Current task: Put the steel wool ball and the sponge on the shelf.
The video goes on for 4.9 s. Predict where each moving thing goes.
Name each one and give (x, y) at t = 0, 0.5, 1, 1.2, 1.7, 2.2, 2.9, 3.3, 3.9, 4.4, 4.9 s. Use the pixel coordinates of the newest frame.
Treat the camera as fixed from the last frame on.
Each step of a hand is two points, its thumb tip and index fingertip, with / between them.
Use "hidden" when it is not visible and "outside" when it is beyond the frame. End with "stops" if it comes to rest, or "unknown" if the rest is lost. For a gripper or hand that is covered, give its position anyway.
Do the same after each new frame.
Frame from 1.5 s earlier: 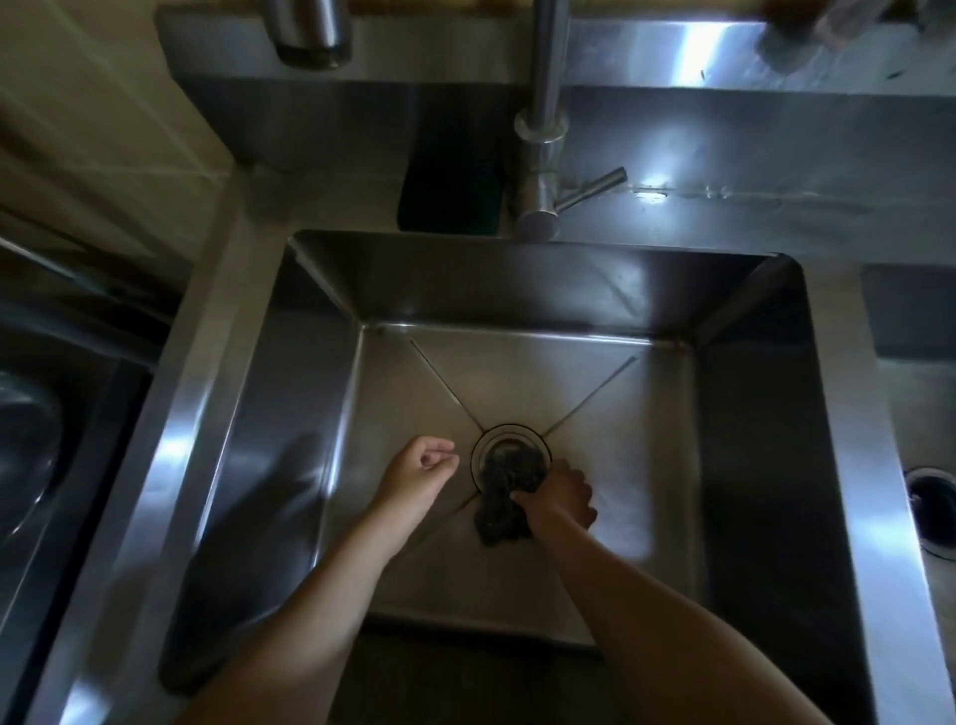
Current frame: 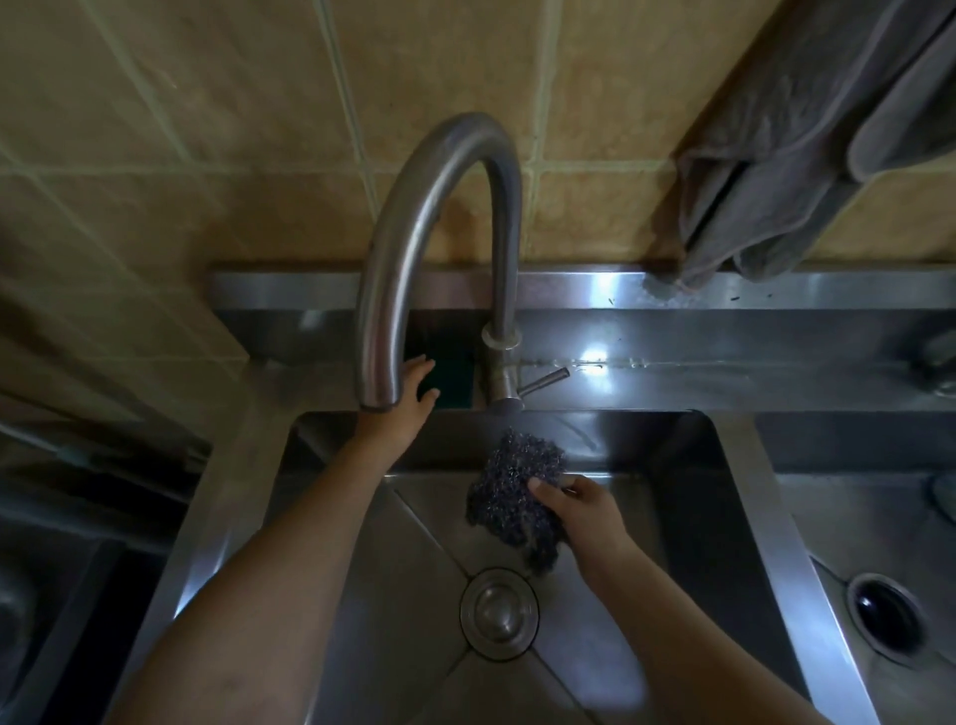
steel wool ball: (517, 493) (514, 506) (517, 510) (523, 511) (544, 531) outside hidden hidden hidden hidden hidden
green sponge: (445, 380) (444, 387) (442, 393) (427, 415) (366, 551) hidden hidden hidden hidden hidden hidden
right hand: (528, 485)/(532, 484) (520, 497)/(528, 499) (524, 499)/(531, 498) (535, 500)/(539, 497) (572, 501)/(565, 509) outside/(536, 675) unknown

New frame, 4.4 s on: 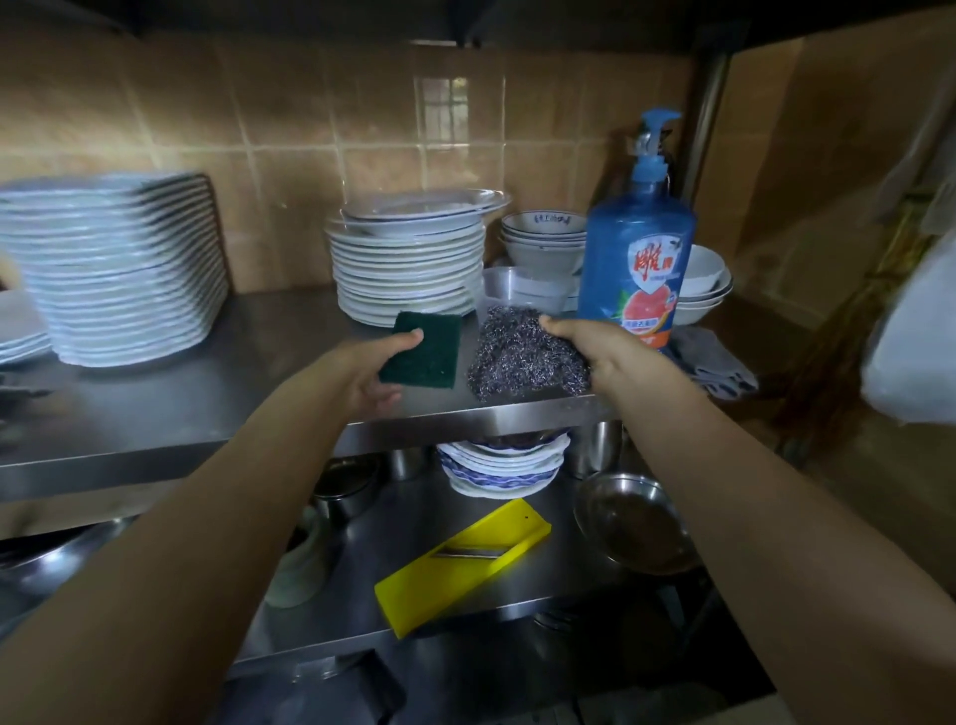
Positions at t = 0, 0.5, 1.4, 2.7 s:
steel wool ball: (524, 356) (520, 346) (512, 371) (548, 368)
green sponge: (423, 350) (421, 337) (439, 359) (444, 388)
left hand: (428, 335)/(417, 357) (427, 323)/(409, 335) (436, 343)/(419, 353) (428, 372)/(402, 379)
right hand: (531, 324)/(535, 335) (523, 321)/(539, 333) (523, 359)/(545, 355) (452, 367)/(467, 354)

